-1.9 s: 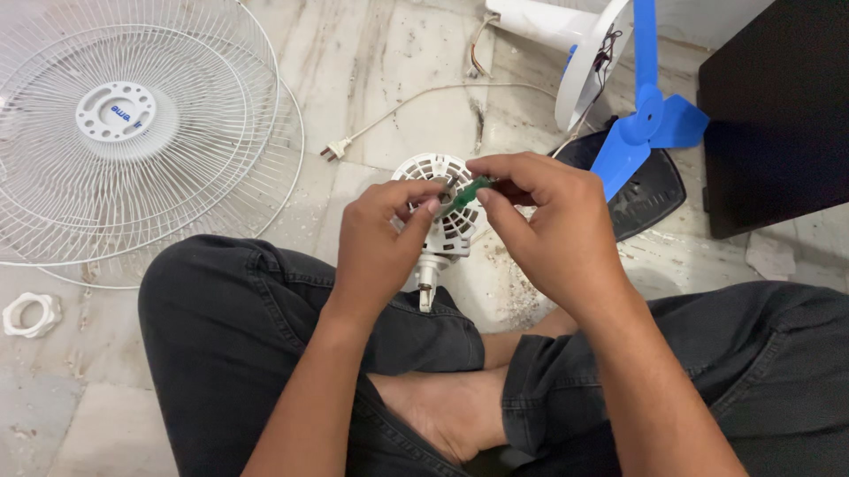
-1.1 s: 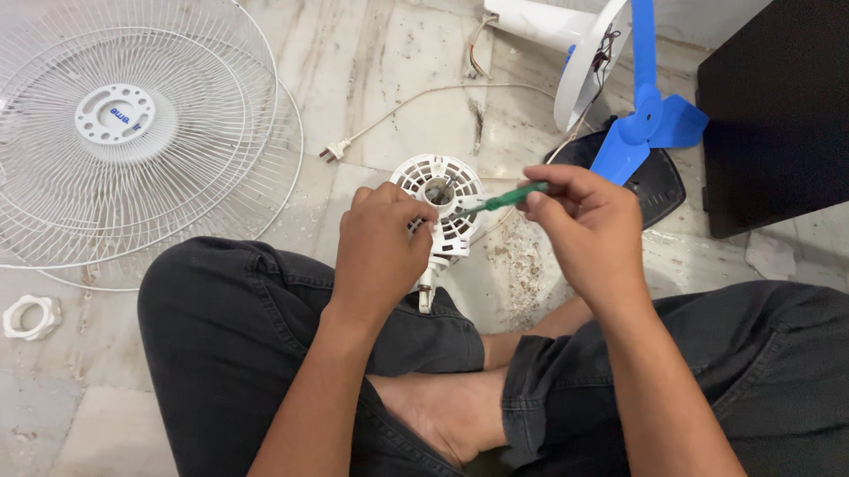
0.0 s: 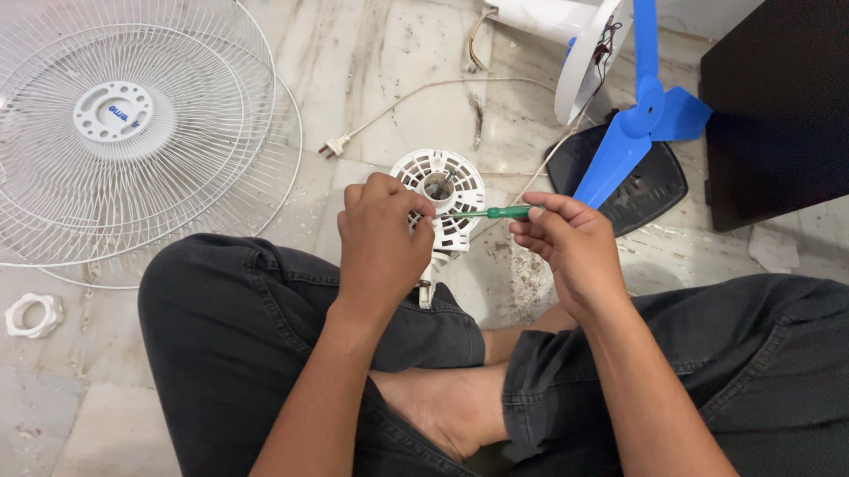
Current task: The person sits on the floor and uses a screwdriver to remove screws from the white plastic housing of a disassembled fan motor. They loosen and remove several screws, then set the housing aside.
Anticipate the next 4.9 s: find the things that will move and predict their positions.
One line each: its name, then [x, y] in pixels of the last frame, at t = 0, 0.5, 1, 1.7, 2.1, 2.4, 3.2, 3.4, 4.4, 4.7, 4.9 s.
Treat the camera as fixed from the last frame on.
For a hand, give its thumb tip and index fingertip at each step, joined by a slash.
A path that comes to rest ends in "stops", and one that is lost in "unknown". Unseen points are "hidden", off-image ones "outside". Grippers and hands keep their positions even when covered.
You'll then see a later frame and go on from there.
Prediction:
green-handled screwdriver: [496, 213] [497, 212] [499, 213] [496, 216] [496, 215] [496, 216] [496, 215] [496, 214] [567, 227] [551, 239] [531, 237]
left hand: [425, 224]/[431, 217] [426, 226]/[430, 218] [424, 228]/[432, 217] [425, 228]/[431, 216] [426, 226]/[433, 217] [429, 223]/[434, 214] [431, 219]/[430, 212] [431, 219]/[431, 212] [520, 250]/[515, 250] [497, 257]/[492, 258] [492, 262]/[487, 263]
right hand: [535, 210]/[524, 198] [535, 210]/[524, 198] [539, 211]/[528, 200] [537, 214]/[525, 203] [536, 214]/[524, 204] [536, 214]/[524, 204] [536, 214]/[524, 204] [537, 214]/[525, 203] [601, 207]/[597, 188] [555, 209]/[557, 197] [537, 217]/[535, 208]

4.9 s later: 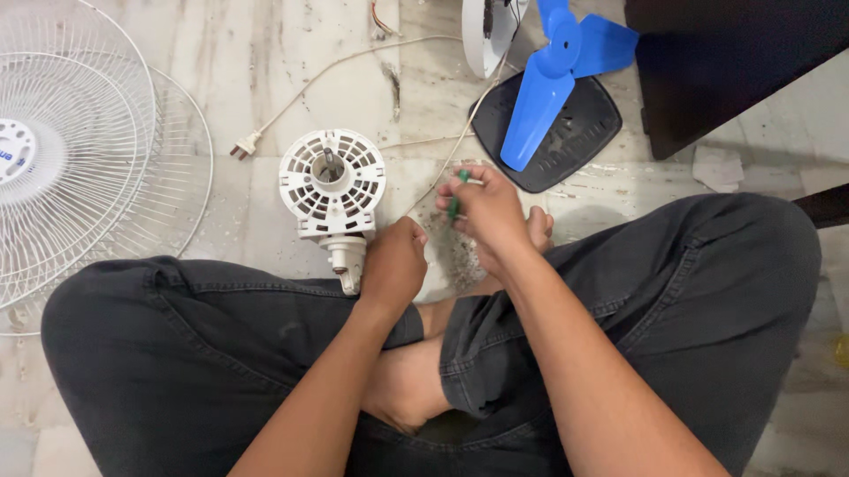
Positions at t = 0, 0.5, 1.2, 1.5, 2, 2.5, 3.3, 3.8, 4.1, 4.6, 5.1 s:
green-handled screwdriver: [454, 205] [435, 215] [450, 181] [432, 163] [356, 142] [351, 163] [354, 112] [367, 115] [349, 98] [309, 134] [298, 143]
round white vented motor cover: [332, 180] [332, 180] [332, 180] [332, 180] [302, 171] [302, 167] [308, 150] [299, 152] [284, 148] [286, 148] [276, 149]
white fan motor body with neck: [344, 250] [344, 250] [344, 250] [326, 246] [297, 239] [297, 233] [344, 200] [329, 204] [324, 196] [324, 202] [325, 204]
left hand: [420, 237]/[417, 239] [401, 229]/[403, 231] [424, 200]/[431, 176] [335, 150]/[344, 129] [252, 172]/[242, 139] [252, 174]/[252, 142] [268, 176]/[232, 133] [259, 173]/[251, 135] [279, 179]/[255, 144] [276, 173]/[256, 126] [280, 173]/[259, 125]
right hand: [455, 184]/[454, 174] [444, 192]/[442, 186] [454, 168]/[454, 157] [458, 131]/[459, 120] [376, 111]/[384, 98] [377, 147]/[381, 146] [357, 62]/[352, 76] [385, 72]/[376, 74] [353, 46]/[356, 55] [310, 112]/[310, 100] [297, 124]/[302, 109]

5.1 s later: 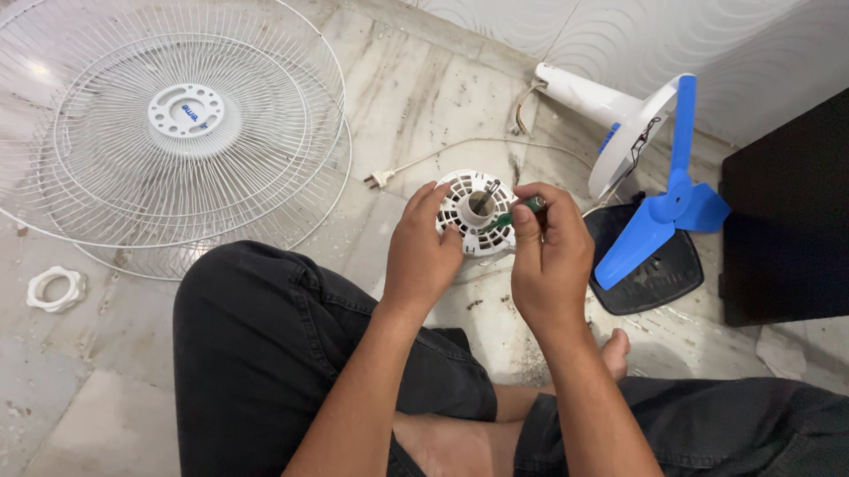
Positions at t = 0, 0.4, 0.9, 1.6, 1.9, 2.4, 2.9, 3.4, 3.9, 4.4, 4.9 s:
green-handled screwdriver: [508, 217] [511, 215] [506, 215] [497, 216] [506, 200] [506, 203] [508, 197] [504, 201] stops
left hand: [452, 227]/[448, 184] [460, 230]/[445, 188] [462, 230]/[443, 190] [502, 233]/[502, 207] [494, 222]/[500, 202] stops
right hand: [518, 204]/[522, 193] [521, 201]/[527, 195] [513, 199]/[521, 199] [500, 196]/[511, 195] [493, 201]/[504, 198] [500, 203]/[505, 192] [499, 205]/[506, 177] [504, 203]/[511, 183] [499, 205]/[501, 179] [515, 192]/[516, 179] [517, 198]/[515, 181]

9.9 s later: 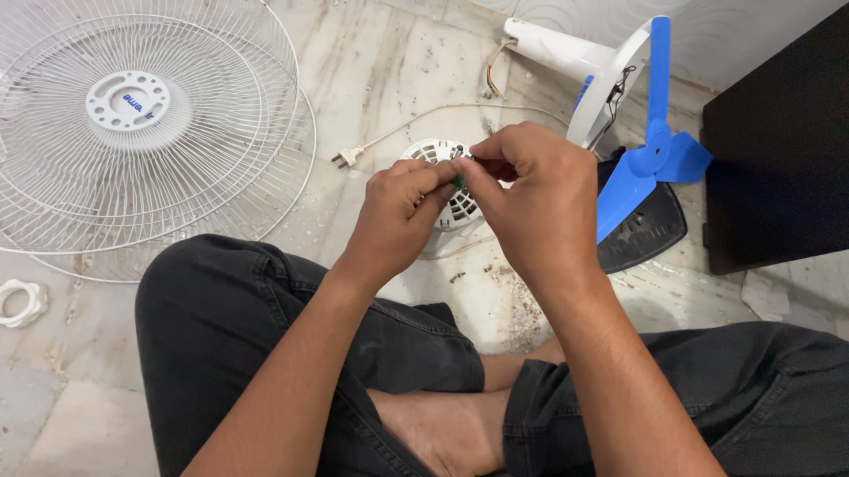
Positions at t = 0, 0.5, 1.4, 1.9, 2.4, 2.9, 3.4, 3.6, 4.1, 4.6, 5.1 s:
right hand: [460, 161]/[479, 155] [466, 166]/[470, 146] [464, 169]/[469, 148] [461, 175]/[467, 141] [463, 174]/[460, 156] [471, 167]/[476, 146] [467, 173]/[475, 148] [474, 169]/[478, 149] [476, 161]/[485, 147] [469, 171]/[468, 149] [459, 177]/[462, 163]

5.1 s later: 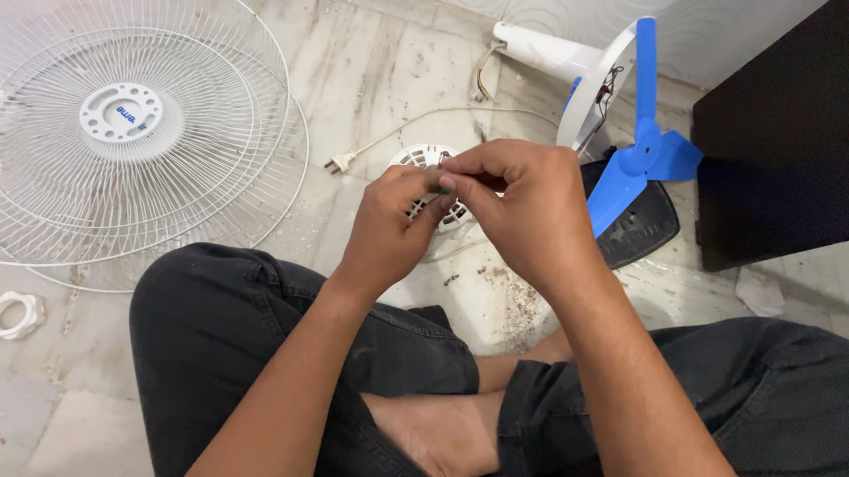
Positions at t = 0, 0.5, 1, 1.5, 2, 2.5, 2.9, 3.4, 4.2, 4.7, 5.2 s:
green-handled screwdriver: [442, 184] [452, 182] [458, 180] [467, 180] [469, 184] [418, 167] [404, 168] [390, 162] [397, 164] [379, 153] [366, 148]
round white vented motor cover: [432, 189] [432, 189] [432, 189] [432, 189] [432, 189] [448, 182] [439, 179] [431, 185] [429, 179] [418, 180] [409, 177]
white fan motor body with neck: [443, 240] [443, 240] [443, 240] [443, 240] [443, 240] [443, 240] [467, 214] [464, 214] [463, 213] [455, 213] [457, 207]
left hand: [452, 198]/[455, 176] [448, 196]/[451, 174] [439, 192]/[442, 162] [378, 165]/[379, 138] [426, 190]/[416, 146] [425, 180]/[432, 172] [416, 179]/[420, 167] [404, 176]/[405, 165] [418, 175]/[410, 163] [401, 162]/[383, 152] [389, 159]/[369, 149]
right hand: [448, 178]/[451, 164] [457, 172]/[457, 148] [479, 173]/[471, 153] [495, 176]/[473, 159] [488, 192]/[480, 163] [522, 199]/[502, 216] [493, 205]/[494, 209] [485, 218]/[490, 211] [483, 215]/[491, 208] [476, 214]/[490, 216] [484, 213]/[482, 193]

